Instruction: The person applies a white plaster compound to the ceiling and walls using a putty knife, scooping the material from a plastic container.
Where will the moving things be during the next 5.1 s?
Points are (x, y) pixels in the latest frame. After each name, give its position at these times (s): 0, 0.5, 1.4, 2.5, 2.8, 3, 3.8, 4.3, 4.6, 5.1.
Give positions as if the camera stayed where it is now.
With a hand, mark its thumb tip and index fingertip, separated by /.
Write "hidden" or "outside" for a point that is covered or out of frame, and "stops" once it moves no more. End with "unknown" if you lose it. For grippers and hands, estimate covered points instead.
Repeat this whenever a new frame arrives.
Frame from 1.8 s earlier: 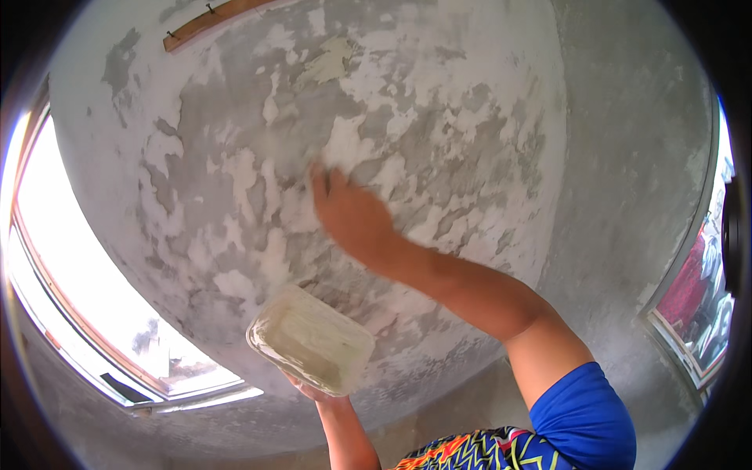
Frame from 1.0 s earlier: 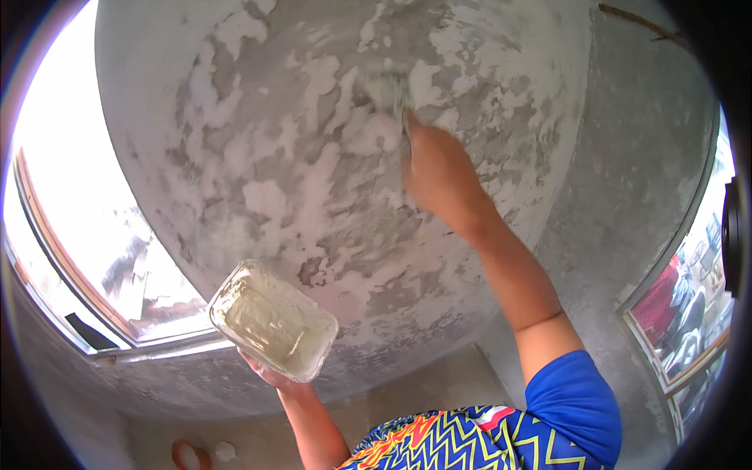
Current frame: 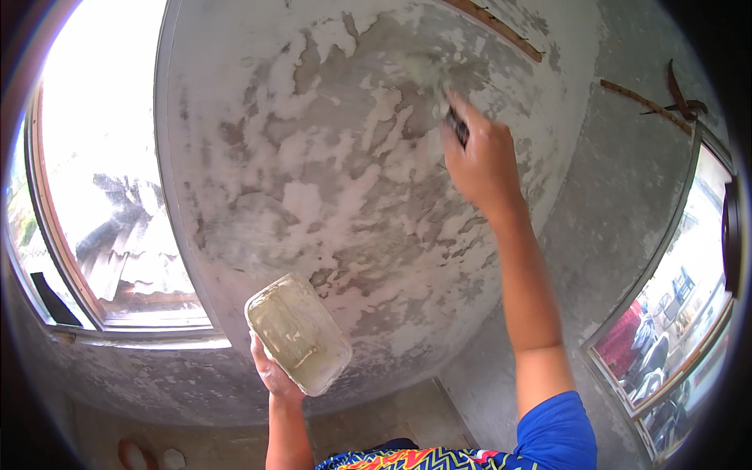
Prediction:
plaster-coated plastic container: (298, 335) (270, 341) (308, 341) (354, 351) (351, 353) (347, 358) (328, 366) (334, 372) (318, 369) (345, 370)
putty knife with red-black handle: (444, 98) (340, 153) (363, 276) (407, 370) (406, 373) (396, 374) (366, 369) (368, 365) (388, 370) (384, 383)
left hand: (250, 334)/(275, 308) (226, 347)/(249, 319) (261, 339)/(290, 316) (314, 340)/(341, 328) (311, 342)/(338, 330) (307, 349)/(334, 337) (292, 358)/(317, 347) (296, 358)/(324, 347) (288, 363)/(303, 348) (309, 360)/(333, 351)
right hand: (449, 128)/(448, 99) (364, 181)/(363, 147) (391, 299)/(375, 262) (405, 387)/(407, 388) (404, 390)/(407, 390) (399, 395)/(402, 394) (363, 380)/(368, 375) (365, 375)/(374, 373) (390, 375)/(392, 384) (388, 391)/(380, 388)

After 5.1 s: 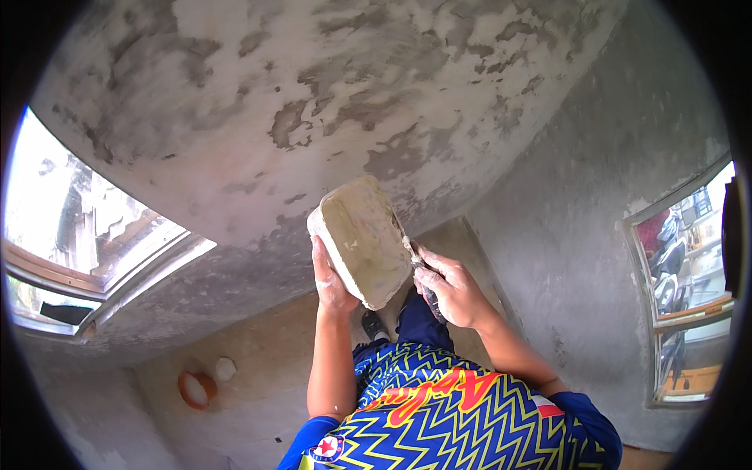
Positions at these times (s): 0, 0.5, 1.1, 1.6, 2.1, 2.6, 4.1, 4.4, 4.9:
plaster-coated plastic container: (361, 242) (360, 250) (319, 242) (326, 239) (359, 248) (347, 239) (252, 290) (266, 275) (243, 298)
putty knife with red-black handle: (415, 257) (407, 245) (413, 247) (407, 249) (425, 204) (454, 222) (410, 190) (377, 221) (365, 174)
left hand: (311, 238)/(343, 216) (311, 243)/(343, 223) (269, 257)/(291, 224) (276, 260)/(302, 222) (305, 239)/(345, 217) (298, 232)/(325, 213) (218, 306)/(228, 275) (228, 288)/(243, 258) (210, 318)/(218, 285)
right hand: (420, 271)/(409, 264) (409, 257)/(407, 244) (421, 275)/(427, 249) (415, 272)/(418, 246) (433, 231)/(440, 202) (447, 226)/(448, 228) (400, 216)/(408, 219) (374, 236)/(380, 240) (335, 192)/(374, 178)

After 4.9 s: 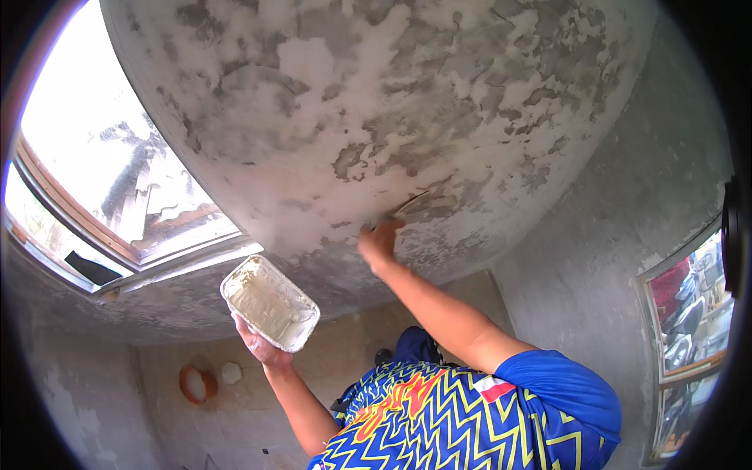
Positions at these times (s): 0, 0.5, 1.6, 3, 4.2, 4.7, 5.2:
plaster-coated plastic container: (270, 303) (287, 290) (315, 287) (308, 293) (303, 300) (312, 287) (295, 304)
putty knife with red-black handle: (392, 214) (438, 247) (389, 255) (390, 273) (397, 235) (395, 279) (397, 236)
left hand: (236, 314)/(249, 288) (252, 297)/(269, 275) (278, 291)/(297, 270) (286, 295)/(289, 280) (275, 299)/(286, 284) (288, 284)/(299, 269) (276, 300)/(286, 284)
right hand: (364, 227)/(400, 219) (425, 265)/(431, 260) (366, 283)/(387, 260) (384, 291)/(398, 274) (384, 250)/(399, 241) (392, 297)/(408, 279) (386, 253)/(400, 242)

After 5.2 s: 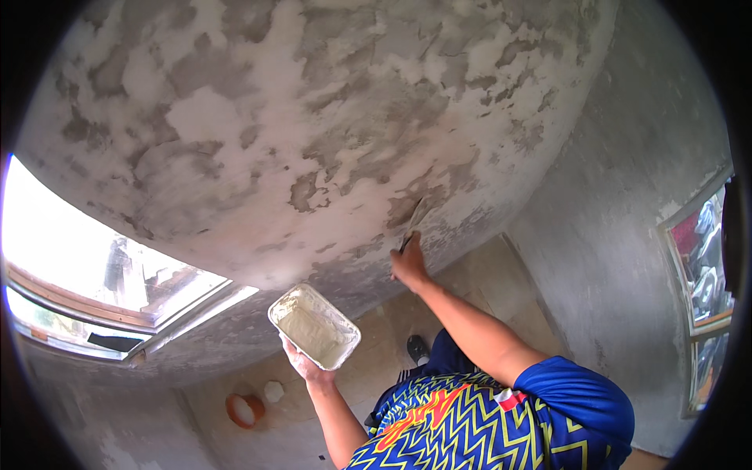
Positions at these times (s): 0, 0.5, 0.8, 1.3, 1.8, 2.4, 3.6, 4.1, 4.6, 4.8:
plaster-coated plastic container: (314, 327) (334, 314) (339, 320) (374, 285) (353, 303) (337, 305) (335, 307) (339, 306) stops
putty knife with red-black handle: (410, 229) (451, 262) (446, 191) (465, 226) (452, 218) (436, 203) (388, 285) (392, 289) stops
left hand: (294, 327)/(301, 308) (303, 320)/(315, 300) (306, 323)/(321, 303) (335, 283)/(359, 265) (321, 301)/(340, 282) (301, 309)/(319, 287) (296, 311)/(316, 288) (297, 309)/(319, 285) (306, 300)/(329, 277) (300, 305)/(324, 281)
right hand: (401, 250)/(414, 234) (439, 276)/(447, 263) (435, 206)/(450, 198) (452, 246)/(456, 241) (443, 238)/(443, 233) (422, 222)/(435, 210) (403, 313)/(394, 305) (402, 316)/(397, 312) (396, 304)/(393, 285) (393, 306)/(390, 284)

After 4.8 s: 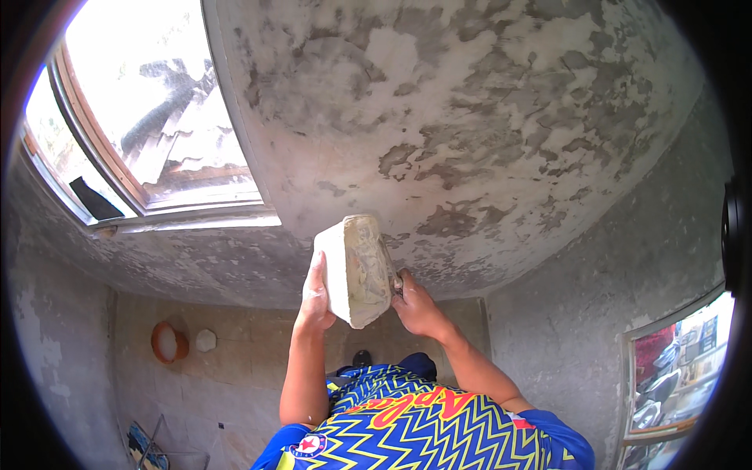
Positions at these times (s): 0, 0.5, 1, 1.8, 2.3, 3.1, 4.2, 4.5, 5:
plaster-coated plastic container: (354, 270) (349, 280) (335, 283) (381, 287) (401, 305) (404, 336) (296, 280) (277, 280) (282, 284)
putty knife with red-black handle: (396, 281) (388, 259) (385, 254) (422, 283) (431, 293) (456, 326) (366, 264) (362, 236) (358, 217)
left hand: (318, 253)/(344, 246) (308, 266)/(338, 256) (290, 272)/(318, 253) (346, 270)/(361, 260) (367, 286)/(383, 277) (382, 325)/(382, 303) (267, 268)/(283, 260) (243, 272)/(263, 263) unknown
right hand: (393, 295)/(397, 276) (389, 278)/(392, 256) (386, 281)/(382, 273) (424, 307)/(416, 292) (425, 300)/(421, 296) (464, 327)/(451, 347) (383, 267)/(352, 274) (362, 250)/(360, 237) (359, 224)/(359, 235)

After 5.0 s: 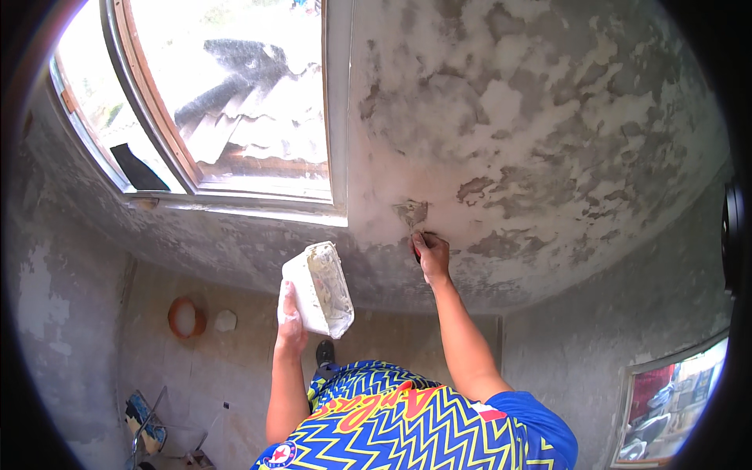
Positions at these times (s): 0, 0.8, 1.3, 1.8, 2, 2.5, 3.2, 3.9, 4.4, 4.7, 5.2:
plaster-coated plastic container: (338, 283) (343, 291) (335, 296) (338, 292) (323, 300) (327, 302) (426, 331) (493, 324) (510, 320) (506, 331) (478, 331)
putty knife with red-black handle: (414, 228) (420, 234) (437, 240) (428, 239) (433, 269) (411, 226) (497, 336) (522, 358) (515, 346) (511, 347) (485, 337)
right hand: (415, 235)/(412, 245) (420, 245)/(422, 256) (436, 251)/(431, 265) (430, 247)/(435, 257) (432, 276)/(434, 289) (410, 240)/(414, 249) (488, 343)/(485, 355) (514, 372)/(511, 368) (508, 355)/(506, 358) (507, 356)/(505, 354) (481, 344)/(485, 339)

